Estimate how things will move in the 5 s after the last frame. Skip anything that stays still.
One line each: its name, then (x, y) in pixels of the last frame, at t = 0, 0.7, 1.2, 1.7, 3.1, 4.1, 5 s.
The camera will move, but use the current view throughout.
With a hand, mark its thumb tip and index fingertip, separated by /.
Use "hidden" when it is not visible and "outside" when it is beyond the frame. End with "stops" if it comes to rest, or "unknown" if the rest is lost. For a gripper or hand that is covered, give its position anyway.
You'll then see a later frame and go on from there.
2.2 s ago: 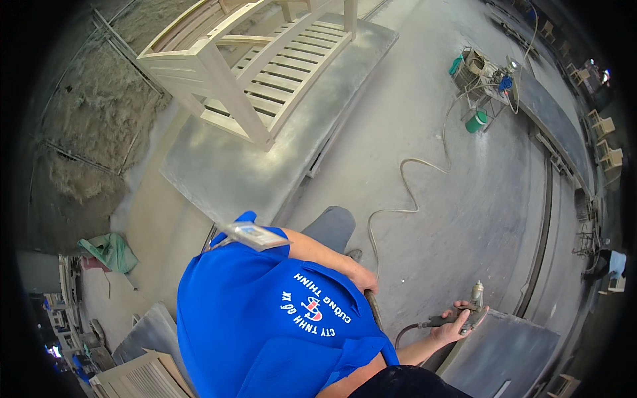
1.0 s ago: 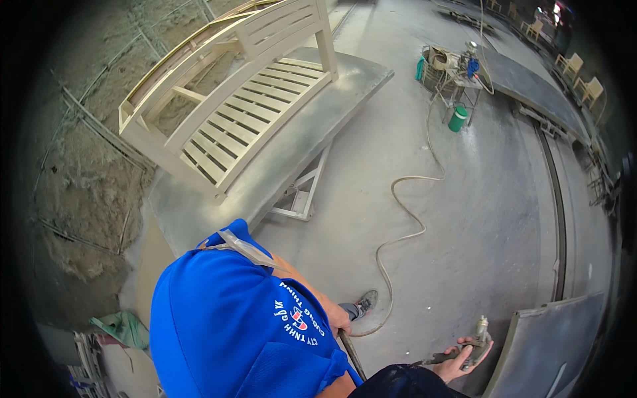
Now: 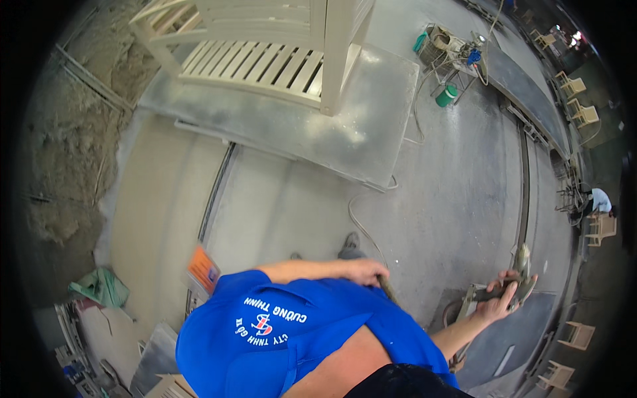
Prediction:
metal spray gun: (518, 279) (521, 112) (503, 73) (464, 80) (477, 63) (462, 59) (476, 72)
brown spray hose bundle: (386, 289) (477, 189) (474, 150) (490, 142) (483, 131) (481, 133) (451, 121)
left hand: (375, 288)/(384, 282) (472, 194)/(471, 190) (474, 158)/(472, 153) (492, 149)/(487, 146) (490, 134)/(484, 136) (480, 143)/(475, 136) (452, 128)/(448, 122)
right hand: (515, 282)/(533, 272) (519, 115)/(521, 104) (504, 78)/(500, 66) (469, 85)/(457, 74) (482, 65)/(470, 55) (468, 62)/(455, 50) (475, 74)/(473, 64)

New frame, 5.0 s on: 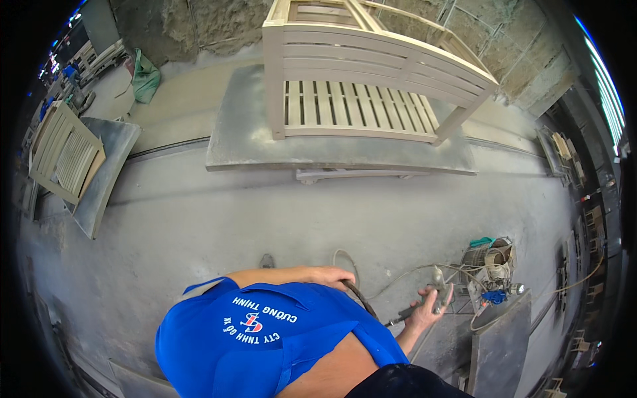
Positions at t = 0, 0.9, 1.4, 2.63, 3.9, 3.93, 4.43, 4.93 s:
metal spray gun: (439, 291) (410, 205) (489, 204) (507, 192) (477, 179) (477, 180) (513, 164) (494, 179)
brown spray hose bundle: (354, 290) (288, 237) (396, 194) (492, 200) (480, 200) (477, 200) (467, 207) (468, 214)
left hand: (345, 293)/(352, 287) (285, 229)/(291, 223) (395, 188)/(401, 185) (488, 196)/(489, 192) (477, 197)/(478, 192) (473, 197)/(475, 193) (463, 203)/(463, 198) (464, 211)/(464, 205)
right hand: (433, 290)/(450, 283) (406, 199)/(422, 197) (489, 199)/(495, 203) (506, 189)/(506, 189) (478, 176)/(477, 176) (477, 175)/(476, 176) (515, 165)/(514, 162) (496, 178)/(494, 176)

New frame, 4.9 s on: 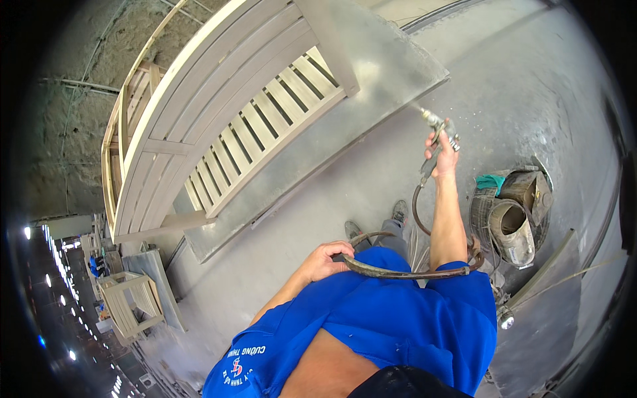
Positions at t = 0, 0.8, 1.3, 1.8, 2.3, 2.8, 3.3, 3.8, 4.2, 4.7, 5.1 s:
metal spray gun: (441, 129) (406, 148) (422, 145) (335, 114) (296, 98) (322, 102) (301, 107) (317, 132) (314, 110) (285, 91) (314, 156)
brown spray hose bundle: (362, 269) (305, 291) (313, 291) (293, 293) (339, 270) (349, 283) (376, 292) (344, 331) (304, 330) (309, 331) (297, 333)
left hand: (352, 268)/(352, 258) (298, 290)/(299, 283) (303, 289)/(304, 280) (290, 288)/(289, 279) (286, 279)/(288, 271) (288, 277)/(290, 269) (296, 286)/(298, 278) (289, 298)/(290, 290) (299, 304)/(300, 296) (300, 312)/(300, 305) (295, 315)/(295, 308)
right hand: (442, 130)/(441, 121) (404, 151)/(406, 146) (418, 160)/(439, 135) (329, 113)/(336, 107) (314, 80)/(311, 76) (321, 95)/(321, 96) (301, 86)/(303, 81) (310, 127)/(317, 125) (309, 106)/(312, 106) (281, 85)/(283, 86) (310, 146)/(313, 148)

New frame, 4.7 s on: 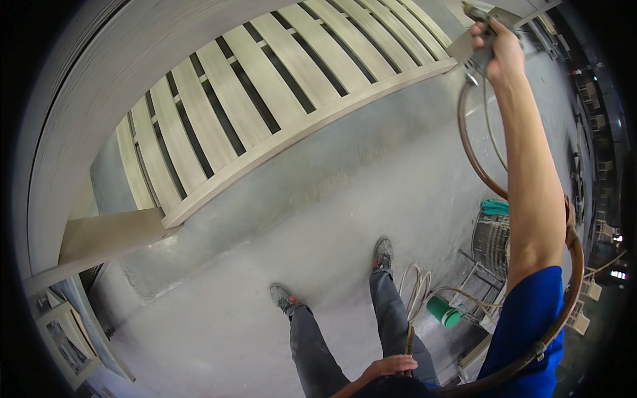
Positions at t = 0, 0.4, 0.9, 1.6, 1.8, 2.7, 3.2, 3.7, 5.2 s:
metal spray gun: (485, 30) (557, 145) (488, 34) (441, 18) (525, 106) (562, 215) (398, 28) (470, 132) (412, 338)
brown spray hose bundle: (458, 390) outside outside outside outside outside outside outside outside
left hand: (407, 376)/(415, 366) (399, 383)/(407, 374) (404, 384)/(411, 376) (400, 389)/(406, 382) (394, 393)/(401, 386) outside/(383, 395) (381, 397)/(384, 393) outside outside
right hand: (492, 21)/(484, 23) (559, 130)/(551, 132) (492, 26)/(484, 31) (449, 2)/(440, 5) (530, 95)/(521, 99) (559, 191)/(549, 189) (401, 17)/(388, 24) (480, 113)/(458, 112) (400, 328)/(393, 309)

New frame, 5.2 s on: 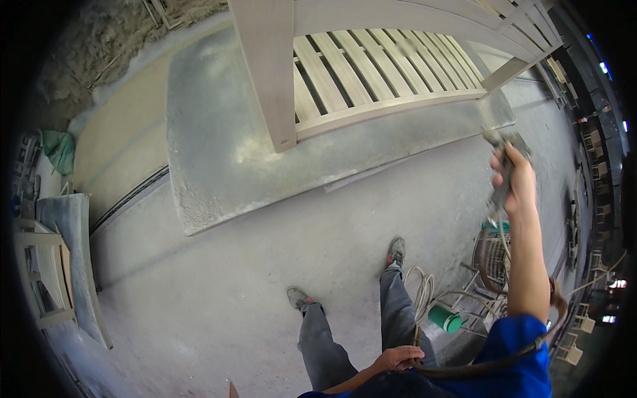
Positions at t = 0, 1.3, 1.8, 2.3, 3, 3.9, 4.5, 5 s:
metal spray gun: (508, 151) (420, 91) (427, 113) (446, 168) (369, 99) (485, 156) (516, 121) (516, 129)
brown spray hose bundle: (438, 372) (426, 391) outside outside (396, 373) (425, 385) (464, 345) (449, 367)
left hand: (413, 363)/(421, 354) (411, 373)/(418, 362) (386, 376)/(395, 369) (405, 376)/(414, 365) (396, 377)/(399, 367) (408, 372)/(415, 361) (448, 337)/(457, 326) (432, 355)/(441, 345)
right hand: (504, 140)/(497, 140) (413, 88)/(410, 89) (422, 104)/(418, 105) (439, 169)/(441, 151) (379, 84)/(375, 78) (485, 153)/(487, 145) (516, 139)/(517, 112) (519, 142)/(516, 118)

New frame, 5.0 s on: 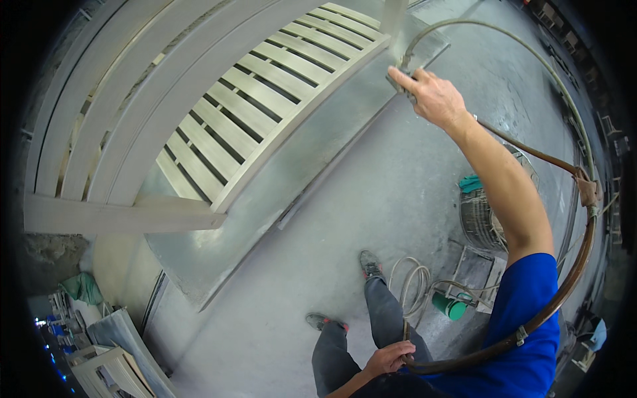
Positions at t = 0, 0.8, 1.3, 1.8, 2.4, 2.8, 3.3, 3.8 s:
metal spray gun: (402, 82) (417, 69) (405, 99) (326, 95) (345, 93) (280, 94) (333, 203) (441, 99)
brown spray hose bundle: (428, 367) (457, 345) (468, 328) (495, 230) (500, 263) (490, 288) (471, 314) (462, 301)
left hand: (408, 357)/(412, 348) (433, 317)/(441, 308) (432, 315)/(439, 306) (475, 254)/(472, 244) (461, 285)/(462, 271) (451, 307)/(456, 292) (436, 326)/(444, 312) (443, 306)/(446, 291)
right hand: (417, 93)/(391, 70) (431, 79)/(405, 62) (401, 108)/(391, 80) (327, 94)/(317, 97) (336, 101)/(324, 89) (282, 116)/(268, 97) (335, 210)/(324, 186) (436, 102)/(440, 85)

